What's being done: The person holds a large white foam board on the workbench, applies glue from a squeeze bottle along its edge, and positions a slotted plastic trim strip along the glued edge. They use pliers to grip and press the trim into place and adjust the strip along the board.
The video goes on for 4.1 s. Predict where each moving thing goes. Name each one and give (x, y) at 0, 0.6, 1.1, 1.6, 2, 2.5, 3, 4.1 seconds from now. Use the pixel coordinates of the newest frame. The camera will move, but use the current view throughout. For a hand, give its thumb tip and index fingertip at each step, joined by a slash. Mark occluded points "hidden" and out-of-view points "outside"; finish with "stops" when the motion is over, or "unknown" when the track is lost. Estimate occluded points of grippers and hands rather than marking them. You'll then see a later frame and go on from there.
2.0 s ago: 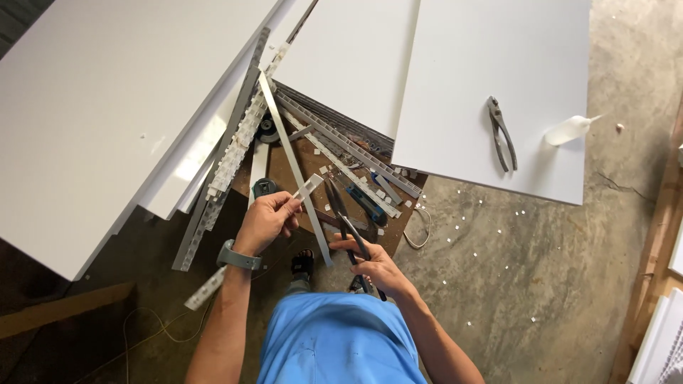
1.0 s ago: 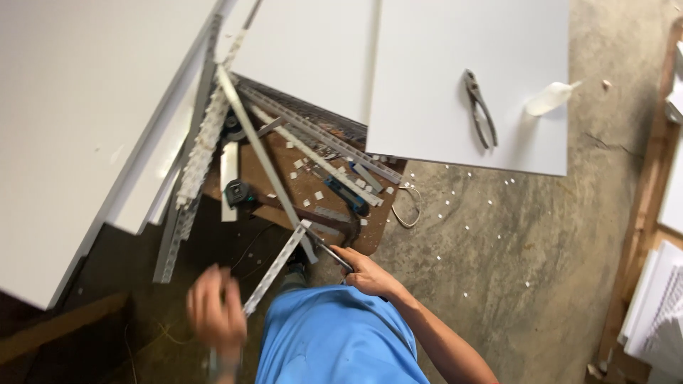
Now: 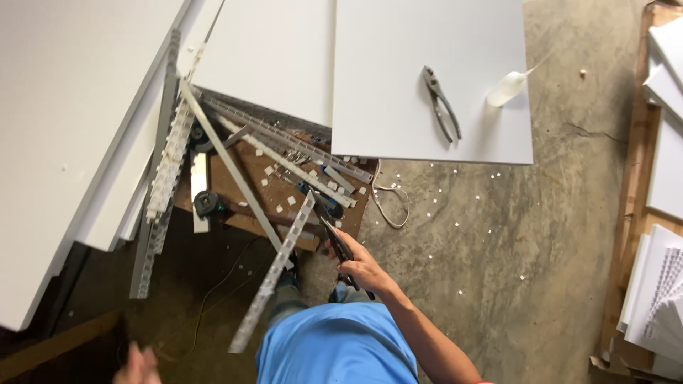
white slotted plastic trim strip: (274, 273) (231, 282) (178, 250) (165, 237) (159, 241) (145, 243) (140, 239) (145, 213)
black metal snips: (338, 243) (327, 252) (295, 247) (284, 249) (280, 241) (281, 238) (275, 239) (265, 201)
right hand: (341, 269)/(328, 228) (334, 280)/(318, 227) (303, 280)/(292, 218) (293, 284)/(280, 221) (284, 277)/(278, 218) (288, 276)/(278, 223) (281, 272)/(273, 217) (275, 227)/(264, 184)

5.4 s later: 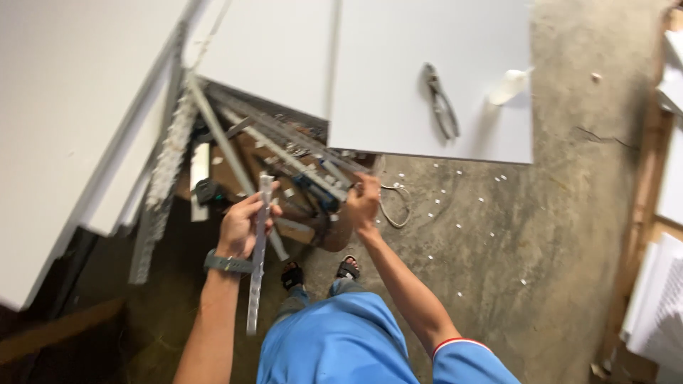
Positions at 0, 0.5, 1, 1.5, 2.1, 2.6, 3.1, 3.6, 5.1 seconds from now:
white slotted plastic trim strip: (259, 251) (286, 239) (251, 244) (209, 248) (196, 234) (188, 227) (190, 222) (196, 225) (183, 232)
silver slip-joint pliers: (441, 100) (429, 93) (364, 178) (244, 223) (217, 234) (206, 240) (203, 246) (207, 251) (210, 230)
left hand: (260, 203)/(274, 188) (279, 197)/(284, 178) (237, 195)/(247, 178) (203, 200)/(216, 188) (196, 208)/(207, 196) (191, 211)/(200, 198) (194, 211)/(201, 198) (196, 213)/(205, 203) (194, 207)/(197, 193)
right hand: (353, 188)/(355, 173) (423, 117)/(440, 98) (374, 210)/(362, 195) (312, 250)/(282, 220) (289, 250)/(269, 228) (275, 258)/(268, 242) (262, 254)/(262, 254) (268, 260)/(257, 262) (281, 243)/(256, 227)

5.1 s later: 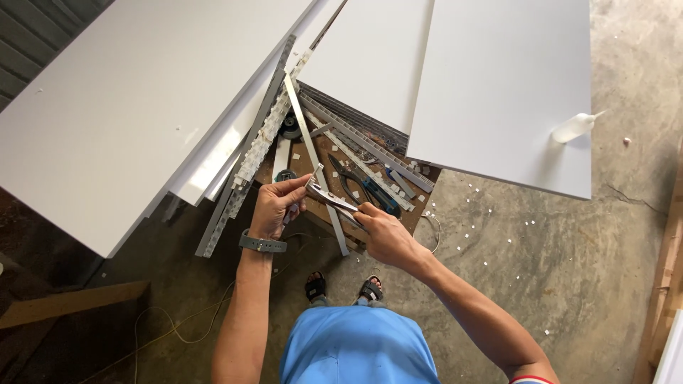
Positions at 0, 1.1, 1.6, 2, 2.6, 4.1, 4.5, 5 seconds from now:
white slotted plastic trim strip: (290, 211) (286, 206) (280, 216) (278, 223) (279, 226) (348, 194) (341, 162) (344, 145)
silver slip-joint pliers: (344, 208) (336, 217) (335, 222) (336, 223) (335, 225) (482, 140) (485, 126) (483, 128)
left hand: (304, 189)/(308, 178) (299, 192)/(303, 181) (297, 195)/(301, 185) (298, 196)/(302, 189) (299, 199)/(303, 191) (358, 186)/(364, 183) (383, 158)/(389, 156) (387, 151)/(384, 151)
right hand: (377, 235)/(355, 218) (358, 239)/(351, 243) (358, 245)/(344, 250) (359, 248)/(346, 252) (358, 251)/(347, 256) (471, 159)/(479, 146) (470, 145)/(483, 141) (469, 148)/(483, 140)

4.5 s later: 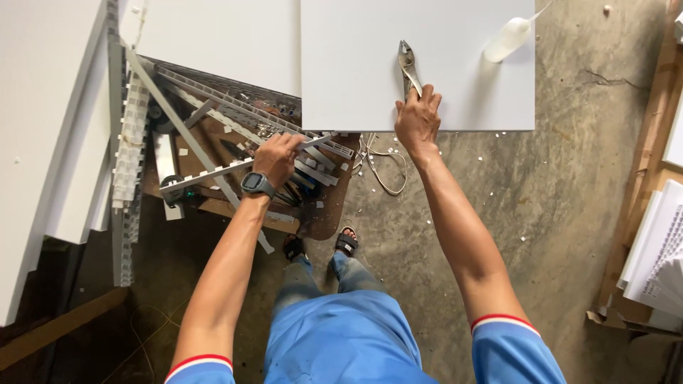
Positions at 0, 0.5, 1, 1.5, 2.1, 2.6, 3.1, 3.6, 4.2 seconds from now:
white slotted plastic trim strip: (245, 163) (246, 140) (251, 144) (252, 148) (245, 139) (247, 144) (251, 151) (275, 179) (253, 216)
silver slip-joint pliers: (411, 77) (410, 79) (411, 75) (411, 75) (411, 77) (411, 75) (416, 74) (365, 179) (300, 252)
left hand: (296, 145)/(303, 140) (301, 133)/(297, 135) (301, 135)/(299, 134) (299, 140)/(296, 140) (303, 133)/(298, 133) (305, 136)/(300, 135) (304, 139)/(298, 138) (294, 154)/(292, 151) (267, 200)/(266, 183)
right hand: (397, 104)/(412, 96) (398, 107)/(412, 94) (401, 105)/(415, 89) (402, 105)/(416, 88) (401, 105)/(415, 89) (402, 105)/(416, 87) (408, 99)/(418, 89) (368, 195)/(363, 184) (322, 264)/(296, 257)

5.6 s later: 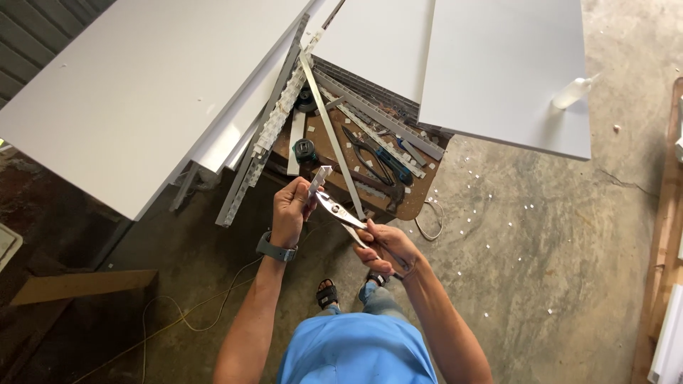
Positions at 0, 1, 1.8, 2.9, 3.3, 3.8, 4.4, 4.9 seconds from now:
white slotted plastic trim strip: (307, 201) (323, 213) (342, 233) (327, 217) (327, 214) (363, 224) (365, 262) (378, 234)
silver slip-joint pliers: (352, 224) (374, 228) (395, 245) (362, 221) (411, 193) (412, 188) (398, 160) (389, 143)
blue and black utility knife: (394, 165) (394, 165) (394, 165) (394, 165) (394, 165) (394, 165) (394, 165) (376, 163)
left hand: (304, 181)/(319, 193) (321, 180)/(334, 175) (341, 192)/(351, 207) (310, 169)/(322, 173) (282, 172)/(315, 172) (352, 201)/(348, 189) (357, 233)/(361, 229) (381, 226)/(385, 232)
right hand: (372, 218)/(373, 237) (389, 231)/(374, 232) (405, 236)/(407, 255) (369, 233)/(359, 244) (410, 207)/(408, 220) (412, 208)/(402, 204) (383, 175)/(388, 158) (368, 173)/(374, 159)

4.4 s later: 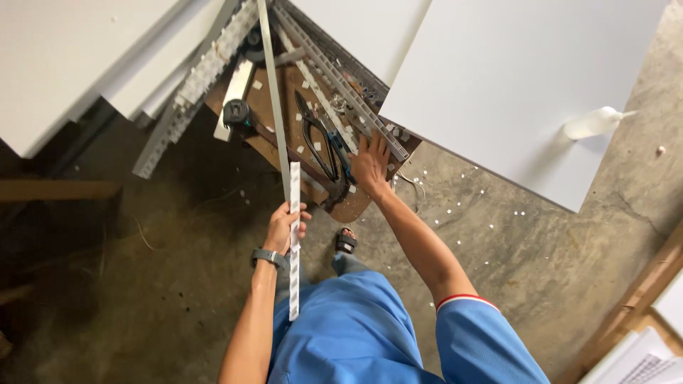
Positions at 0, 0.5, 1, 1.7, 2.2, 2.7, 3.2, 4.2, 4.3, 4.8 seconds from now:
white slotted plastic trim strip: (295, 241) (321, 216) (332, 216) (336, 214) (336, 206) (337, 203) (340, 203) stops
silver slip-joint pliers: (352, 146) (359, 120) stops
blue and black utility knife: (341, 155) (346, 134) (356, 129) (371, 217) (372, 207) stops
left hand: (297, 209)/(304, 206) (327, 209)/(330, 216) (338, 213)/(342, 221) (339, 212)/(343, 218) (354, 206)/(339, 215) (351, 201)/(337, 212) stops
right hand: (349, 154)/(361, 136) (338, 146)/(351, 131) (358, 141)/(356, 126) (359, 220)/(363, 201) (360, 211)/(364, 195) (356, 206)/(361, 191) (358, 206)/(362, 193) (358, 203)/(367, 191) stops

